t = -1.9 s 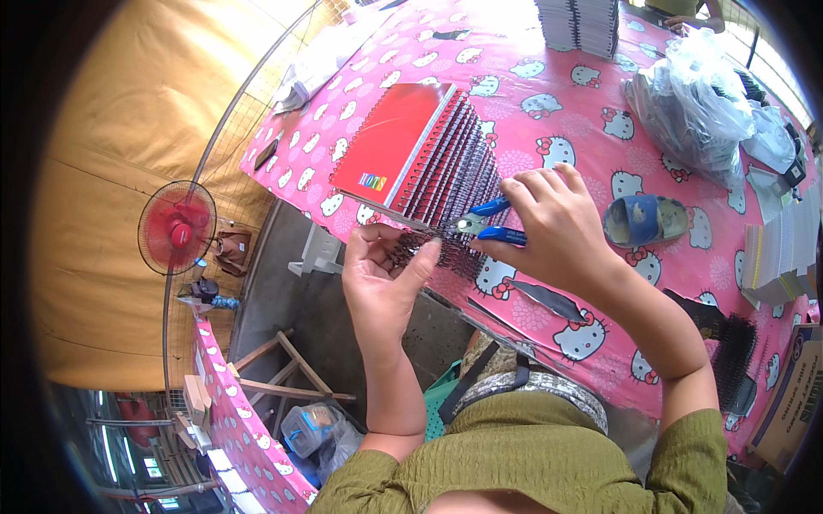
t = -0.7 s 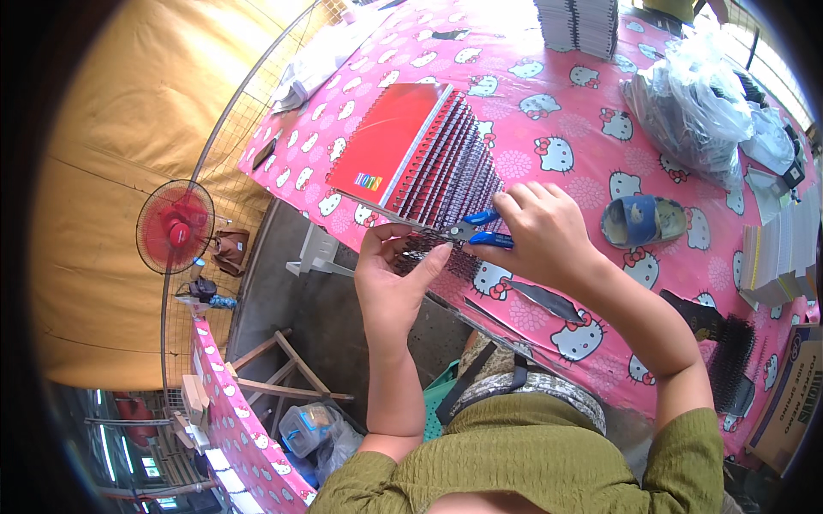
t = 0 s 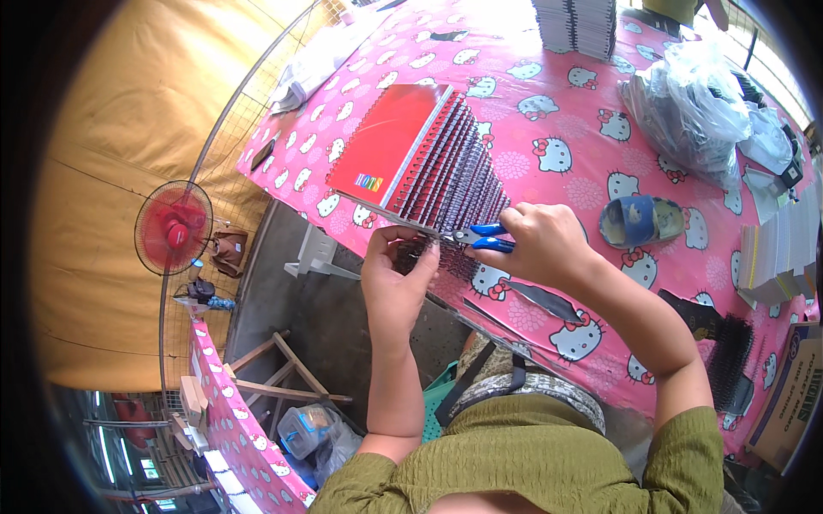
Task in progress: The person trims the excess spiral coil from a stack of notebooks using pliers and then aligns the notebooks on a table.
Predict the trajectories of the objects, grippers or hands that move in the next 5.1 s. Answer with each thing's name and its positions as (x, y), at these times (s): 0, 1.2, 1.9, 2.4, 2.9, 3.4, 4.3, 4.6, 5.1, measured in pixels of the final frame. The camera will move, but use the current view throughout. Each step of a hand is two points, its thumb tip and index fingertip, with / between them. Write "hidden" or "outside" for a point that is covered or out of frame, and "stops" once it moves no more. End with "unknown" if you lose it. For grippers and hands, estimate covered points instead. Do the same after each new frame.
blue-handled cutting pliers: (482, 238) (498, 238) (485, 241) (489, 240) (491, 244) (494, 245) (504, 256) (497, 254) (497, 257)
bunch of black spiral coil offcuts: (411, 253) (414, 256) (423, 255) (429, 255) (430, 260) (434, 260) (432, 265) (439, 265) (442, 264)
left hand: (438, 247)/(411, 231) (445, 250)/(422, 239) (449, 249)/(426, 237) (458, 253)/(433, 238) (457, 255)/(433, 242) (461, 257)/(438, 244) (459, 262)/(440, 251) stops
right hand: (488, 263)/(513, 233) (493, 257)/(521, 227) (484, 261)/(512, 235) (490, 255)/(516, 228) (494, 259)/(516, 229) (496, 258)/(517, 228) (505, 274)/(527, 251) (498, 271)/(519, 247) (497, 272)/(521, 251)

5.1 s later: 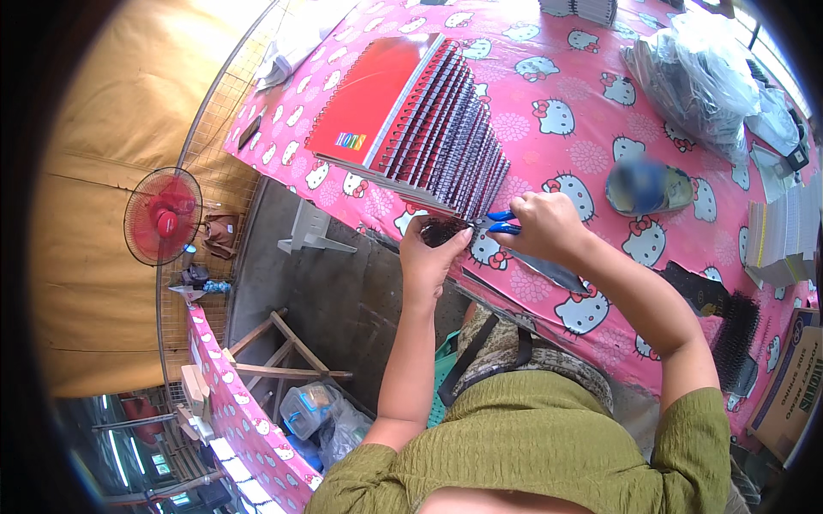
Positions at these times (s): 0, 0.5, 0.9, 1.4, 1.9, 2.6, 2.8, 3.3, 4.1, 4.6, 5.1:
bunch of black spiral coil offcuts: (438, 233) (443, 233) (438, 237) (447, 234) (444, 238) (445, 239) (443, 241) (441, 241) (452, 241) stops
left hand: (464, 227)/(443, 218) (473, 232)/(453, 220) (464, 234)/(445, 226) (475, 232)/(451, 219) (471, 235)/(451, 227) (470, 235)/(449, 228) (471, 238)/(451, 230) (464, 237)/(446, 231) (475, 239)/(451, 231) (473, 242)/(450, 230) (469, 243)/(451, 231)
right hand: (498, 240)/(523, 218) (498, 236)/(518, 204) (507, 237)/(531, 217) (510, 231)/(529, 202) (510, 228)/(532, 206) (505, 248)/(526, 227) (507, 236)/(529, 212) (507, 240)/(527, 212) (504, 244)/(519, 213) stops

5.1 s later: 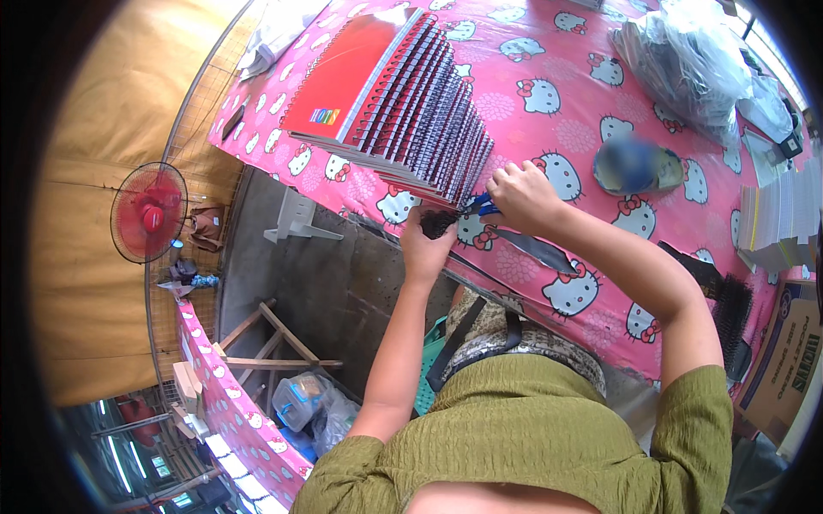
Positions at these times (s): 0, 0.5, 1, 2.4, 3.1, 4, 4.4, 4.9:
blue-handled cutting pliers: (482, 204) (487, 211) (486, 206) (478, 205) (497, 200) (499, 207) (504, 218) (506, 220)
bunch of black spiral coil offcuts: (436, 224) (405, 217) (416, 220) (397, 208) (399, 200) (393, 194) (400, 193) (403, 194)
left hand: (453, 224)/(435, 212) (417, 208)/(414, 206) (420, 205)/(424, 201) (409, 208)/(394, 203) (412, 214)/(410, 191) (401, 208)/(403, 186) (404, 209)/(410, 187) (406, 205)/(404, 176)
right hand: (491, 223)/(503, 193) (494, 232)/(515, 206) (492, 222)/(504, 188) (482, 221)/(506, 205) (503, 216)/(508, 181) (505, 224)/(509, 198) (513, 234)/(516, 205) (512, 234)/(517, 204)

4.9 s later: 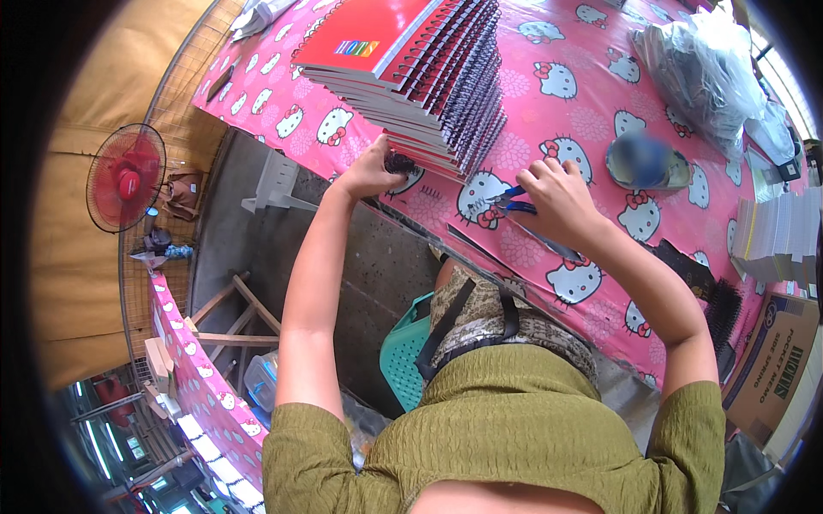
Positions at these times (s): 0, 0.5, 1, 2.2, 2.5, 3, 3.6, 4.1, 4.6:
blue-handled cutting pliers: (511, 200) (525, 197) (525, 198) (523, 216) (558, 209) (775, 95) (779, 99) (773, 104) (747, 125)
bunch of black spiral coil offcuts: (399, 164) (398, 184) (417, 185) (404, 189) (415, 236) (653, 123) hidden hidden hidden
translucent plastic bag of coil scraps: (698, 82) (698, 82) (698, 82) (698, 82) (698, 82) (712, 75) (717, 80) (718, 67) (743, 34)
left hand: (402, 177)/(402, 146) (408, 195)/(405, 163) (451, 188)/(405, 163) (409, 178)/(403, 175) (404, 213)/(413, 205) (652, 84)/(670, 89) (752, 53)/(739, 46) (669, 3)/outside (736, 53)/(734, 35)
right hand: (515, 216)/(524, 186) (526, 212)/(538, 186) (530, 211)/(541, 187) (531, 232)/(538, 204) (559, 221)/(573, 195) (766, 92)/(782, 98) (762, 68)/(766, 93) (766, 108)/(778, 113) (729, 115)/(734, 99)

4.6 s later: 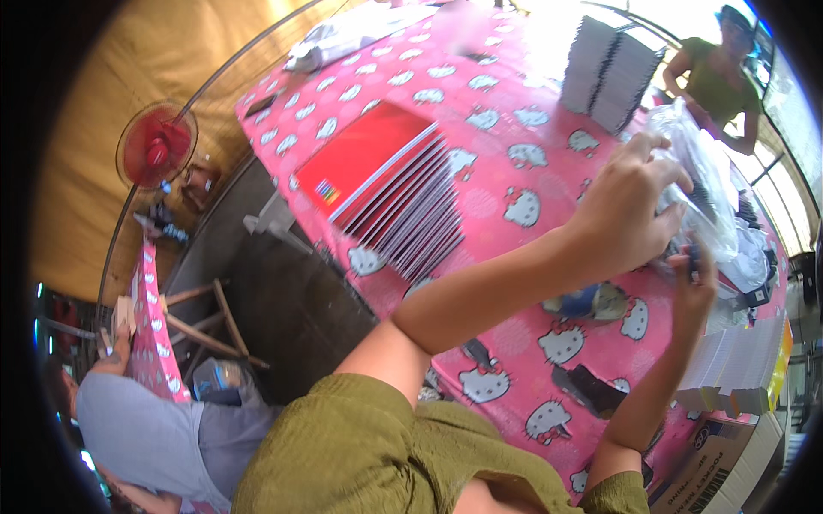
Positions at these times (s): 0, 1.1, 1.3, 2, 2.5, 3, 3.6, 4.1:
blue-handled cutting pliers: (693, 262) (571, 287) (685, 217) (704, 175) (412, 258) (413, 264) (419, 274) (413, 263)
left hand: (675, 201)/(680, 181) (276, 271)/(271, 249) (246, 273)/(242, 251) (257, 140)/(290, 82) (422, 182)/(449, 156) (417, 218)/(416, 198) (421, 223)/(413, 204) (421, 220)/(415, 205)
right hand: (674, 253)/(687, 236) (552, 284)/(560, 272) (673, 214)/(688, 206) (680, 165)/(697, 168) (408, 279)/(418, 236) (404, 278)/(416, 254) (409, 290)/(423, 259) (409, 282)/(422, 263)

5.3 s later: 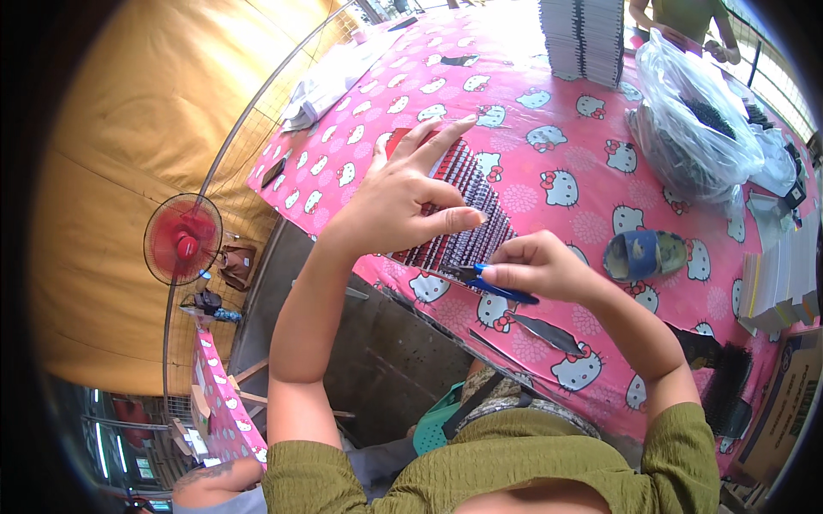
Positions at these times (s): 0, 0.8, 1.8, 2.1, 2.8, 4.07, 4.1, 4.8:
blue-handled cutting pliers: (489, 279) (492, 275) (492, 281) (492, 274) (491, 275) (500, 283) (499, 281) (506, 276)
right hand: (486, 286)/(489, 274) (493, 294)/(495, 256) (490, 279)/(499, 278) (494, 290)/(495, 253) (494, 291)/(499, 258) (498, 301)/(503, 266) (497, 299)/(503, 265) (508, 293)/(509, 259)

